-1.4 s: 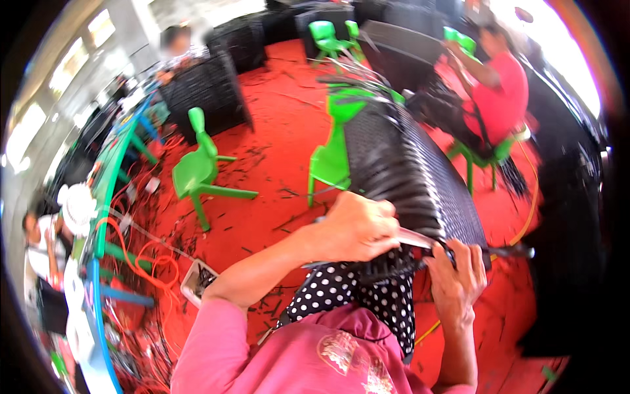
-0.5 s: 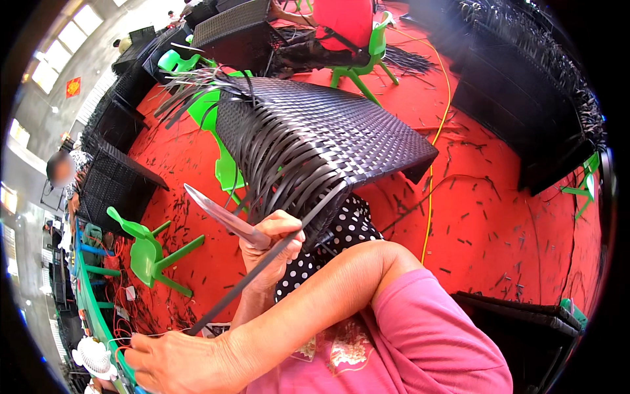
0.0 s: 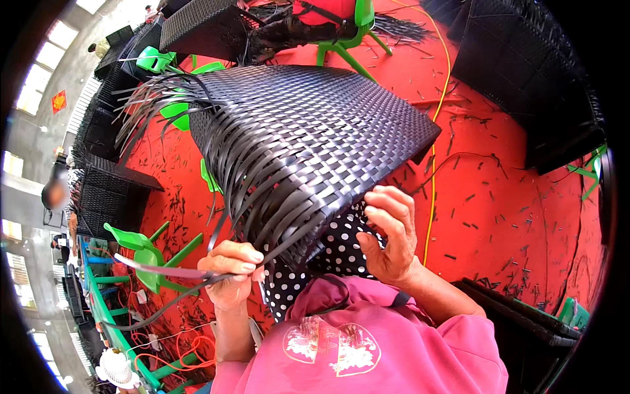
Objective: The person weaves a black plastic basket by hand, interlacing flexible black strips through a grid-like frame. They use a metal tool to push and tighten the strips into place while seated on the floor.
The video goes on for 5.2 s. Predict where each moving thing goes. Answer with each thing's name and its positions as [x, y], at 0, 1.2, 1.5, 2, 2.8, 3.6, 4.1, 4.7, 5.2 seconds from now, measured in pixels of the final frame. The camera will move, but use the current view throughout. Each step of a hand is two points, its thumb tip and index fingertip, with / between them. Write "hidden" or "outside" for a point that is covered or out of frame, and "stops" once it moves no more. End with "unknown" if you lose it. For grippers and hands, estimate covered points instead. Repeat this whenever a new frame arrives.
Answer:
black woven plastic basket frame: [305, 148] [254, 173] [256, 173] [252, 169] [234, 169] [235, 171] [248, 176] [258, 164] [249, 188]
metal weaving tool: [172, 271] [269, 232] [234, 205] [293, 212] [265, 195] [257, 193] [251, 236] [269, 223] [223, 245]
black plastic strip: [212, 281] [435, 139] [449, 138] [362, 180] [362, 170] [293, 237] [326, 198] [342, 186] [303, 225]
left hand: [245, 279]/[246, 272] [289, 260]/[315, 245] [258, 236]/[267, 217] [300, 242]/[306, 233] [303, 225]/[306, 230] [300, 221]/[303, 223] [281, 254]/[293, 253] [292, 252]/[308, 234] [255, 274]/[260, 274]

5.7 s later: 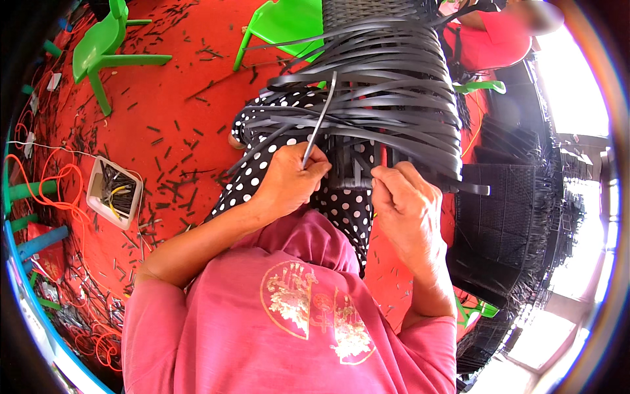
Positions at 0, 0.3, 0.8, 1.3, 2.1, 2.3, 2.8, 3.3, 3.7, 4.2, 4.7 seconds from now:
black woven plastic basket frame: [389, 89] [389, 87] [390, 89] [387, 86] [388, 57] [385, 54] [383, 53] [385, 83] [384, 84] [390, 84] [391, 91]
metal weaving tool: [319, 123] [344, 120] [326, 116] [302, 128] [323, 129] [319, 126] [333, 131] [337, 126] [217, 126] [290, 152] [304, 145]
black plastic strip: [465, 187] [462, 187] [462, 187] [463, 188] [455, 190] [452, 185] [452, 185] [457, 184] [293, 166] [323, 168] [327, 174]
left hand: [328, 166]/[327, 169] [342, 169]/[318, 163] [335, 162]/[332, 161] [323, 165]/[324, 159] [346, 169]/[343, 159] [339, 170]/[341, 159] [341, 179]/[345, 172] [320, 174]/[312, 175] [224, 165]/[217, 167] [297, 168]/[301, 163] [307, 177]/[293, 185]
right hand: [379, 182]/[379, 172] [375, 184]/[374, 175] [374, 183]/[364, 174] [372, 186]/[366, 170] [384, 188]/[375, 181] [369, 187]/[371, 182] [369, 182]/[373, 185] [374, 167]/[369, 149] [408, 188]/[402, 181] [447, 205]/[458, 195] [408, 193]/[420, 172]

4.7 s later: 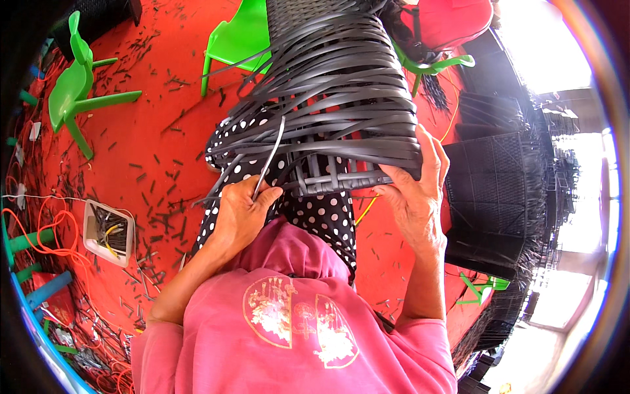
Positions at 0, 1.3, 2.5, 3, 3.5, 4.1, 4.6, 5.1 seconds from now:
black woven plastic basket frame: [342, 89] [342, 98] [307, 83] [331, 92] [356, 102] [385, 94] [363, 96] [380, 91]
metal weaving tool: [269, 161] [248, 160] [210, 183] [254, 152] [265, 150] [309, 141] [259, 149] [73, 181]
black plastic strip: [295, 184] [295, 193] [274, 199] [307, 194] hidden hidden hidden hidden
left hand: [277, 190]/[265, 201] [273, 191]/[276, 192] [243, 197]/[256, 195] [281, 187]/[290, 169] [286, 192]/[298, 163] [331, 180]/[341, 166] [281, 182]/[290, 173] [110, 165]/[126, 161]
right hand: [378, 187]/[385, 164] [360, 200]/[363, 187] [321, 87]/[300, 65] [388, 104]/[401, 45] [389, 153]/[412, 91] [443, 140]/[456, 107] [404, 186]/[431, 119] [405, 176]/[414, 162]

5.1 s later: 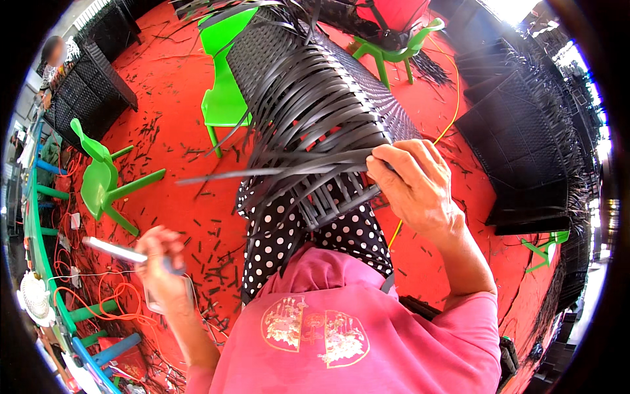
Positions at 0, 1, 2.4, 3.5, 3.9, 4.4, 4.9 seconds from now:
black woven plastic basket frame: [320, 113] [361, 117] [338, 111] [339, 112] [357, 116] [372, 111] [384, 116]
metal weaving tool: [123, 253] [268, 224] [361, 145] [344, 148] [317, 138] [310, 139] [329, 141]
black plastic strip: [285, 169] [384, 213] [493, 144] [506, 146] [436, 143] [436, 156] [434, 168]
left hand: [149, 237]/[161, 232] [308, 245]/[312, 241] [354, 193]/[343, 208] [359, 187]/[360, 171] [350, 171]/[358, 169] [346, 169]/[353, 169] [360, 175]/[363, 172]
right hand: [379, 176]/[376, 162] [366, 235]/[366, 219] [406, 192]/[402, 182] [436, 173]/[439, 175] [464, 153]/[456, 144] [454, 162]/[450, 155] [452, 176]/[450, 168]

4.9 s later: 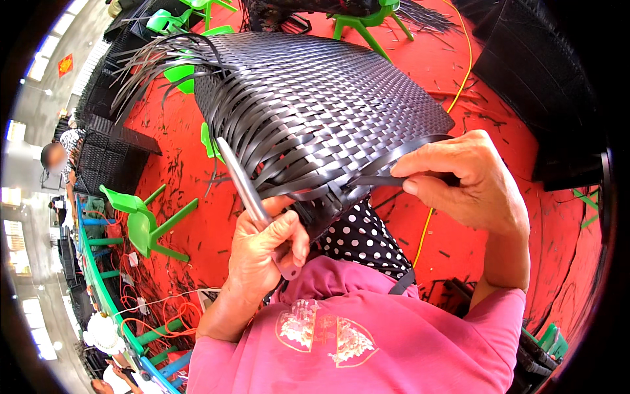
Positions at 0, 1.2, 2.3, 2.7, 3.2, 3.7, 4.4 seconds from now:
black woven plastic basket frame: [315, 123] [282, 122] [265, 130] [258, 148] [263, 136] [254, 156] [272, 143]
metal weaving tool: [245, 187] [273, 159] [265, 167] [215, 209] [302, 190] [233, 199] [284, 202]
black plastic strip: [379, 180] [423, 154] [362, 95] [367, 146] [405, 131] [358, 177] [382, 164]
left hand: [288, 211]/[301, 201] [331, 187]/[320, 202] [314, 194]/[316, 194] [266, 231]/[275, 230] [312, 224]/[325, 201] [270, 225]/[275, 227] [306, 228]/[314, 229]
right hand: [413, 182]/[404, 174] [381, 218]/[367, 210] [350, 191]/[334, 181] [309, 224]/[290, 215] [332, 229]/[331, 221] [304, 228]/[275, 220] [318, 231]/[313, 228]

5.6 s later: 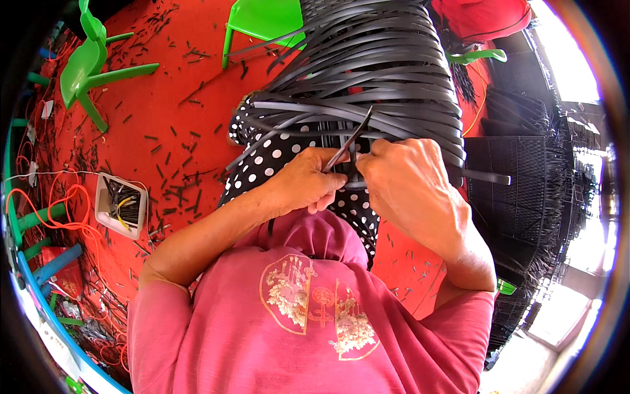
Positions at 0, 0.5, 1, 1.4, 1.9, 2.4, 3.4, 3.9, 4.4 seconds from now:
black woven plastic basket frame: [384, 84] [380, 75] [379, 72] [379, 73] [383, 47] [358, 41] [365, 76] stops
metal weaving tool: [346, 144] [321, 135] [328, 133] [323, 134] [342, 133] [331, 128] [307, 120] [295, 131] [292, 128]
black plastic strip: [482, 176] [484, 175] [486, 175] [485, 176] [495, 189] [483, 169] [331, 157] [341, 164] [346, 168]
left hand: [344, 177]/[354, 169] [343, 167]/[348, 167] [348, 167]/[354, 167] [347, 164]/[350, 164] [353, 175]/[361, 168] [319, 148]/[315, 158] [337, 164]/[330, 165] [328, 158]/[325, 162] [329, 146]/[322, 150]
right hand: [375, 182]/[383, 177] [376, 166]/[376, 163] [372, 175]/[375, 171] [383, 171]/[384, 165] [377, 186]/[358, 156] [366, 158]/[361, 142] [356, 175]/[364, 167] [367, 184]/[365, 169] [374, 185]/[381, 184]

